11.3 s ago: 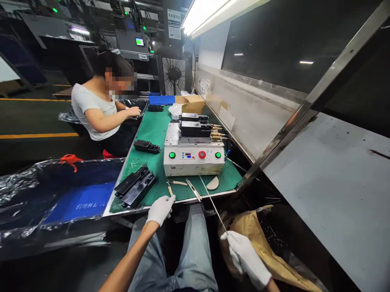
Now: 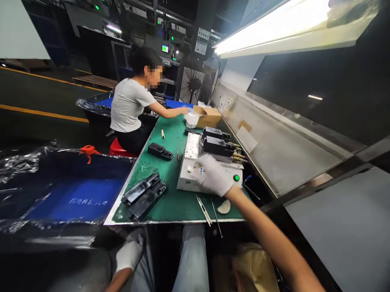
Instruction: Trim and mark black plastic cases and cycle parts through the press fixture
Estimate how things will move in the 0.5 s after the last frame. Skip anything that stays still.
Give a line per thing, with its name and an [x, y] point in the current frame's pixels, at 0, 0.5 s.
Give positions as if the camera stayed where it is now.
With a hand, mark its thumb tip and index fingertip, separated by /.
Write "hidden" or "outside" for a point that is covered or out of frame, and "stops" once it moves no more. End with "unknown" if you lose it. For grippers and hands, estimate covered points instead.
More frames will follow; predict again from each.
cream-handled cutting pliers: [193, 173] [171, 207]
right hand: [189, 173]/[193, 165] [220, 197]/[222, 199]

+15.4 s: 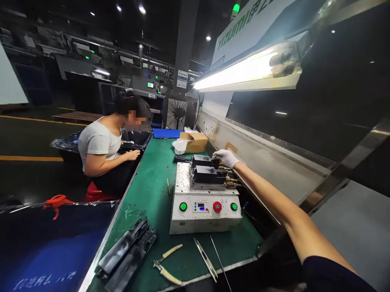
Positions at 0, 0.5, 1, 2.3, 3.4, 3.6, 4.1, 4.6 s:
flat metal trimming knife: [206, 259] [206, 259] [206, 259] [199, 256] outside outside outside outside
black plastic case: [132, 261] [132, 261] [132, 261] outside outside outside outside outside

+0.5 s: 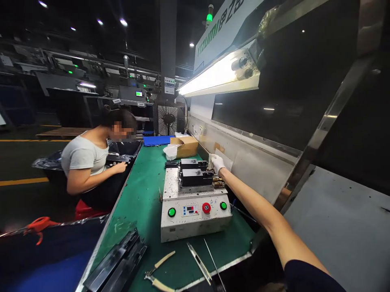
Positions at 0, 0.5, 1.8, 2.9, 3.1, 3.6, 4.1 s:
flat metal trimming knife: [199, 263] [199, 263] [191, 256] outside outside outside outside
black plastic case: [126, 268] [126, 268] outside outside outside outside outside

